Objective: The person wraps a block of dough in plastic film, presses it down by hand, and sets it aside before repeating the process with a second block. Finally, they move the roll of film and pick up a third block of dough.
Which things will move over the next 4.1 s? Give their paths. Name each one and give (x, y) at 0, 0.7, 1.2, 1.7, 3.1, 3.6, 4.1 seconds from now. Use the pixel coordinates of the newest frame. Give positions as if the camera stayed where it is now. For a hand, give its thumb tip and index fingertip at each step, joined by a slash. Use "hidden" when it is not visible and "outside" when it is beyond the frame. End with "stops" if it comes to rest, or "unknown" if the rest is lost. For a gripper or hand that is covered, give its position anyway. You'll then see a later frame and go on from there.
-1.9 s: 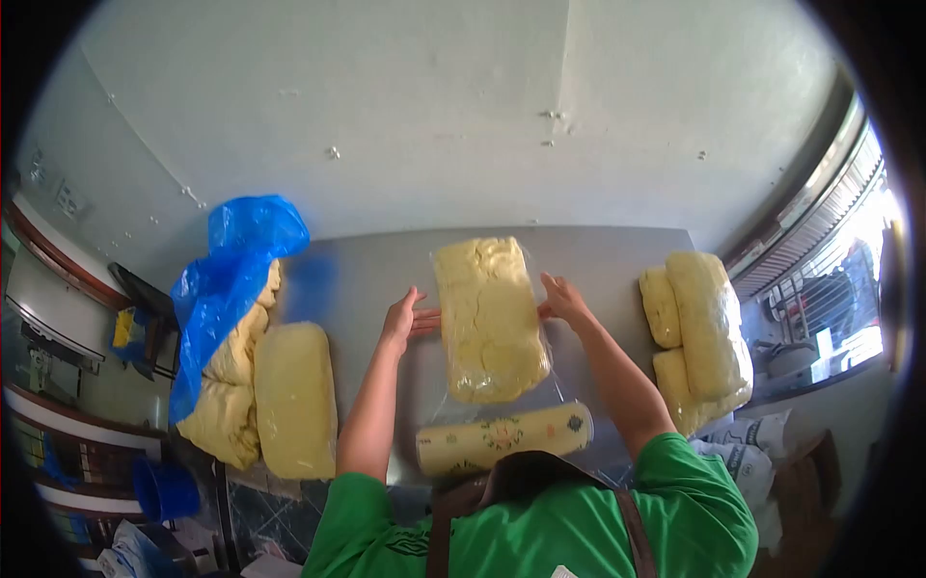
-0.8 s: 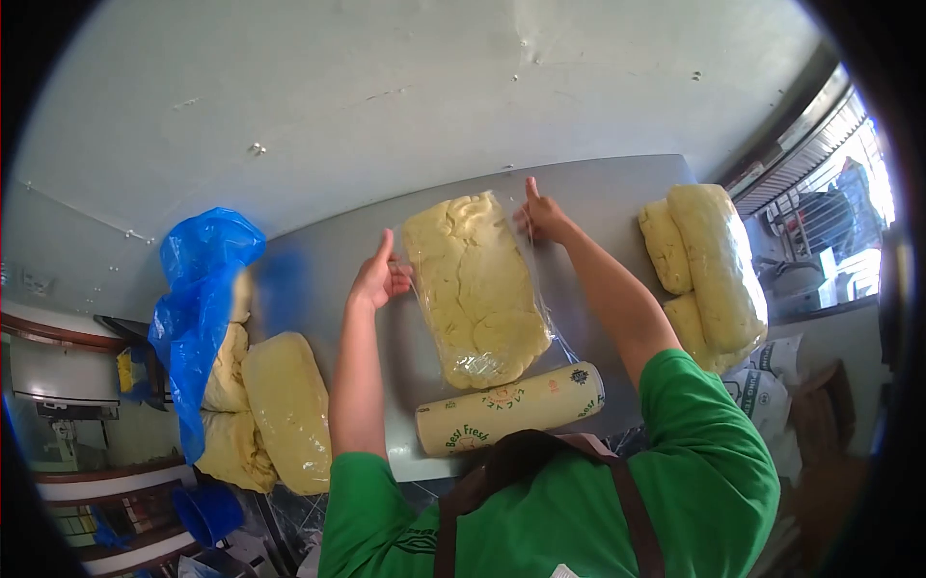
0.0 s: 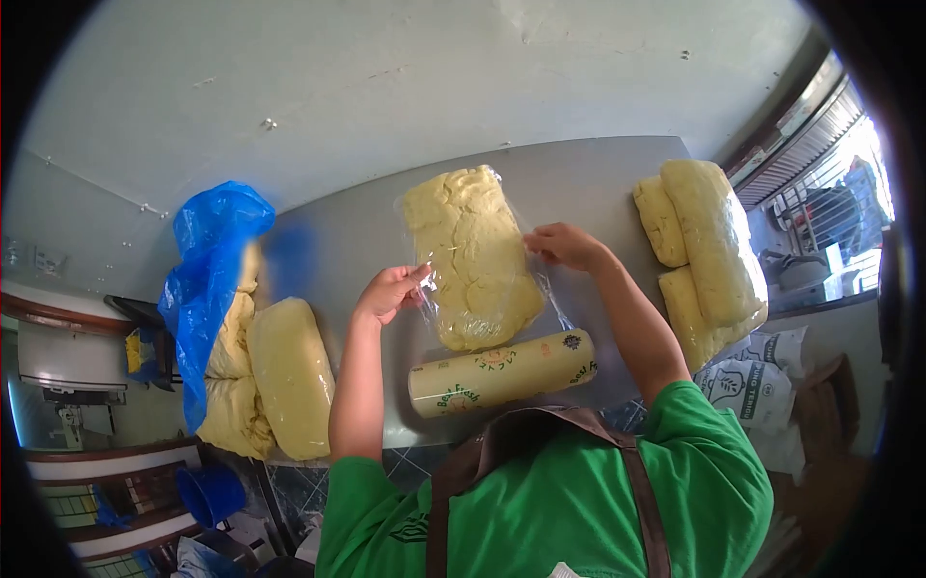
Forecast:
left hand: (423, 260)/(424, 278) (410, 285)/(411, 295) (399, 205)/(397, 213) (391, 208)/(396, 216) (390, 206)/(396, 215) (390, 207)/(396, 214) (384, 205)/(388, 215)
right hand: (530, 226)/(535, 248) (541, 249)/(543, 248) (499, 175)/(499, 173) (492, 155)/(495, 157) (489, 153)/(489, 164) (480, 149)/(496, 164) (508, 165)/(512, 175)

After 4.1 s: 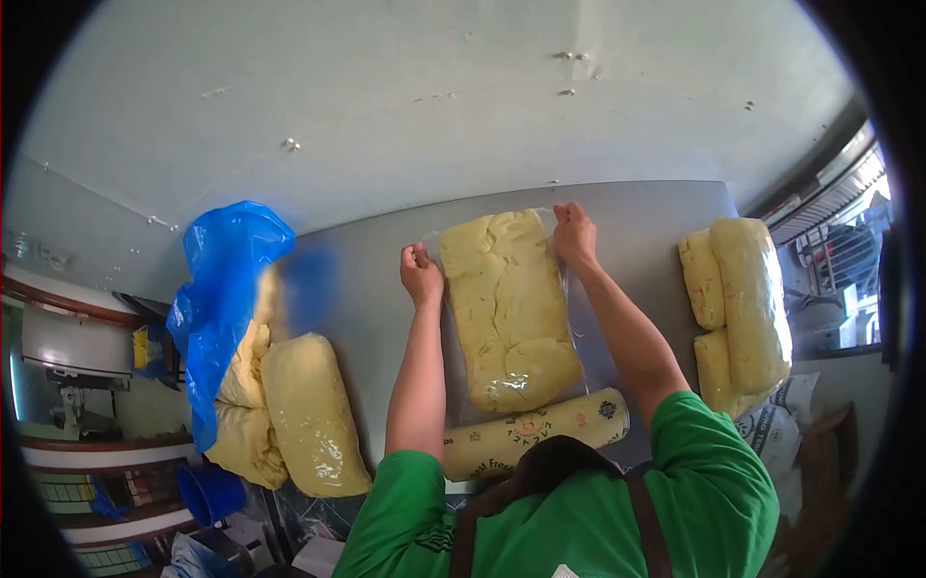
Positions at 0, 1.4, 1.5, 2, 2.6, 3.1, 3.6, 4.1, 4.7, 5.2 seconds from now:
film-wrapped dough block: (508, 311) (514, 320) (514, 324) (514, 329) (512, 329) (518, 316) (520, 297) (516, 308) (507, 306) (509, 287)
yellow roll of plastic film: (535, 433) (540, 453) (542, 451) (542, 452) (554, 485) (697, 407) (623, 173) (631, 175) stops
left hand: (418, 242)/(421, 251) (539, 413)/(533, 354) (538, 418)/(535, 355) (533, 407)/(535, 343) (526, 404)/(533, 343) (538, 398)/(532, 341) (537, 392)/(530, 338) (509, 381)/(486, 346) (481, 345)/(457, 321) (387, 263)/(436, 245)
right hand: (556, 209)/(559, 218) (551, 443)/(559, 426) (548, 441)/(557, 424) (526, 463)/(552, 425) (559, 522)/(546, 463) (703, 463)/(677, 404) (612, 207)/(645, 165) (586, 360)/(595, 343) (588, 346)/(589, 324) (592, 230)/(555, 221)

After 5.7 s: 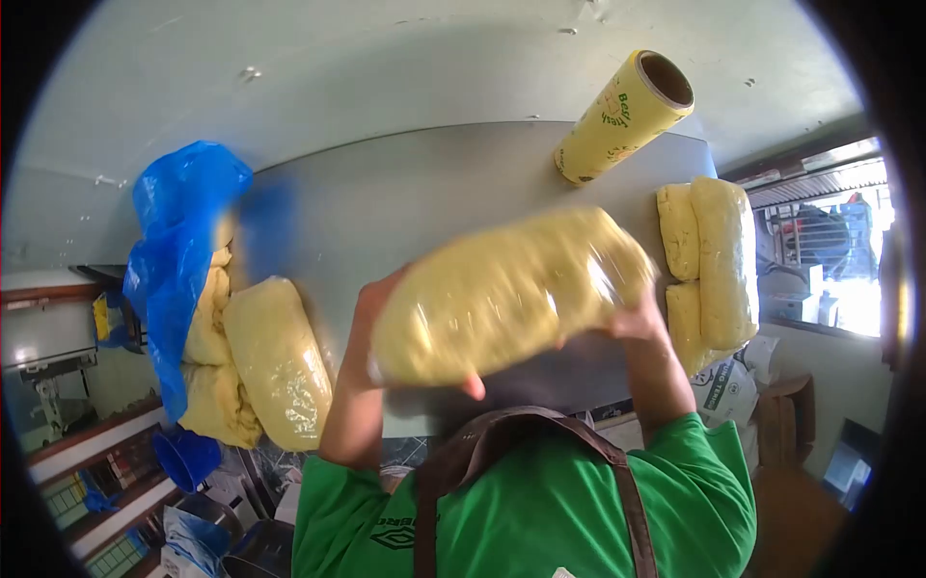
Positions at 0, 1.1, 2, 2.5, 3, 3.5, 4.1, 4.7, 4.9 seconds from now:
film-wrapped dough block: (509, 296) (463, 277) (474, 311) (474, 295) (480, 291) (487, 300) (500, 295) (498, 282) (495, 277)
left hand: (480, 365)/(464, 264) (475, 193)/(436, 160) (505, 340)/(471, 294) (481, 213)/(441, 182) (487, 249)/(455, 213) (499, 298)/(477, 257) (489, 335)/(475, 295) (549, 335)/(553, 298) (535, 342)/(526, 303)
right hand: (553, 332)/(559, 226) (448, 209)/(449, 164) (477, 335)/(475, 288) (453, 233)/(452, 185) (471, 250)/(475, 207) (487, 302)/(494, 262) (517, 413)/(521, 391) (554, 378)/(553, 370) (543, 325)/(548, 294)

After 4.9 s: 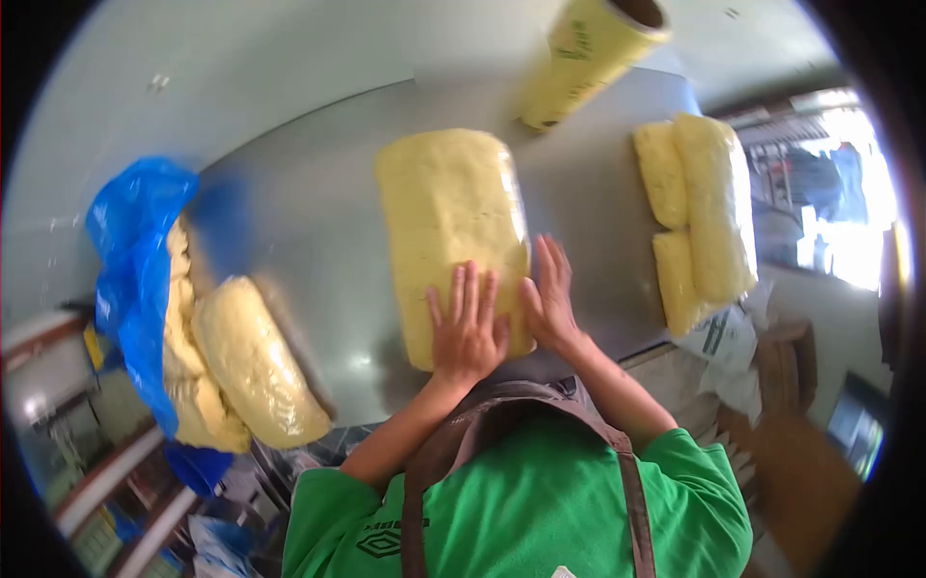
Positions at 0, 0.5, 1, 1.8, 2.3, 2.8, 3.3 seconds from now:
film-wrapped dough block: (456, 243) (468, 259) (576, 312) (588, 259) (604, 272) (604, 272) (617, 274)
film-wrapped dough block: (258, 363) (258, 363) (258, 363) (252, 367) (262, 364) (304, 364) (419, 325)
left hand: (506, 313)/(492, 270) (463, 319)/(437, 285) (560, 258)/(557, 209) (253, 408)/(243, 415) (266, 440)/(267, 431) (270, 403)/(233, 384) (634, 186)/(610, 155)
right hand: (514, 292)/(517, 257) (468, 152)/(495, 147) (629, 369)/(629, 367) (593, 219)/(598, 187) (202, 314)/(203, 281) (332, 337)/(362, 318) (628, 366)/(617, 361)

